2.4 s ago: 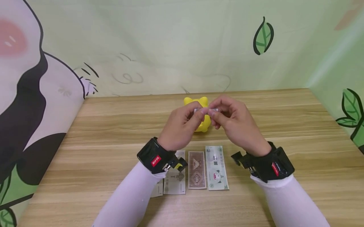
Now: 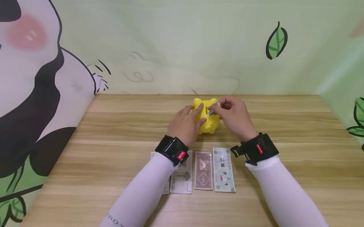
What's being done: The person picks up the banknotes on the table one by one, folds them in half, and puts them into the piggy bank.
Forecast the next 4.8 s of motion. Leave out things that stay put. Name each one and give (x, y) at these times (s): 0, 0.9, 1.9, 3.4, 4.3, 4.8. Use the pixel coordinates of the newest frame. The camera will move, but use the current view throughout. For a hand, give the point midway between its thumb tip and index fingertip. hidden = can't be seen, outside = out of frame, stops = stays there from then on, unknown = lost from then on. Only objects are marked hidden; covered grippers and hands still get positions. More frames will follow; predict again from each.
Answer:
folded blue-gray banknote: (214, 109) (208, 104) (208, 105) hidden hidden hidden
right hand: (209, 109) (204, 104) (201, 104) (201, 110) (202, 107) (202, 107)

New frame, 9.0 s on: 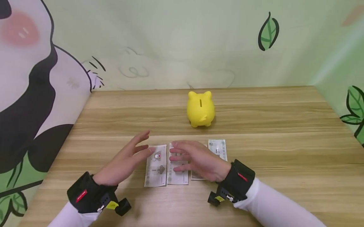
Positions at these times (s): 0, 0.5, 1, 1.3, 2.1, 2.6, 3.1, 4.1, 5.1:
pale one-yuan play banknote: (156, 166) (156, 166) (159, 158) (167, 147) (213, 113) (210, 100) (212, 101) (213, 95) (209, 104)
left hand: (153, 137) (143, 147) (150, 146) (162, 138) (201, 112) (196, 106) (200, 111) stops
right hand: (173, 142) (169, 150) (172, 143) (182, 135) (210, 117) (210, 109) (213, 109) (216, 108) (212, 111)

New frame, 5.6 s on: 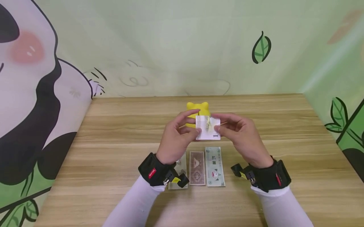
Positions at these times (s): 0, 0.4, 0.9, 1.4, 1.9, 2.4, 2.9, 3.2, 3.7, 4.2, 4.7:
left hand: (196, 121) (195, 121) (194, 122) (195, 121) (196, 124) (196, 122) (195, 122) (195, 122) (195, 122) (195, 124) (202, 127)

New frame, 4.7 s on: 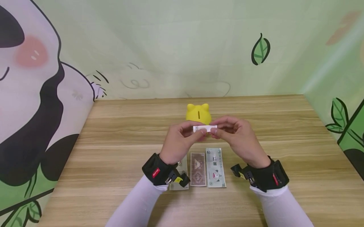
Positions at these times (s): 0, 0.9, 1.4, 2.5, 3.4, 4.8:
pale one-yuan play banknote: (205, 129) (206, 134) (207, 133) (207, 130) (209, 127) (225, 117)
right hand: (207, 127) (206, 130) (206, 131) (208, 127) (212, 124) (221, 115)

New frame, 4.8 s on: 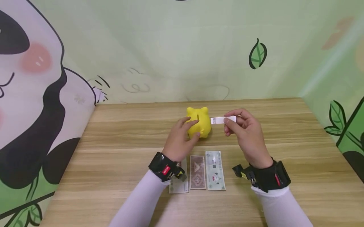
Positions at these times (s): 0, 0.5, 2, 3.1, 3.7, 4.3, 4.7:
pale one-yuan play banknote: (223, 120) (222, 121) (210, 116) (202, 111) (201, 109) (198, 113) (199, 115)
right hand: (220, 117) (219, 119) (204, 113) (195, 110) (194, 109) (192, 109) (194, 112)

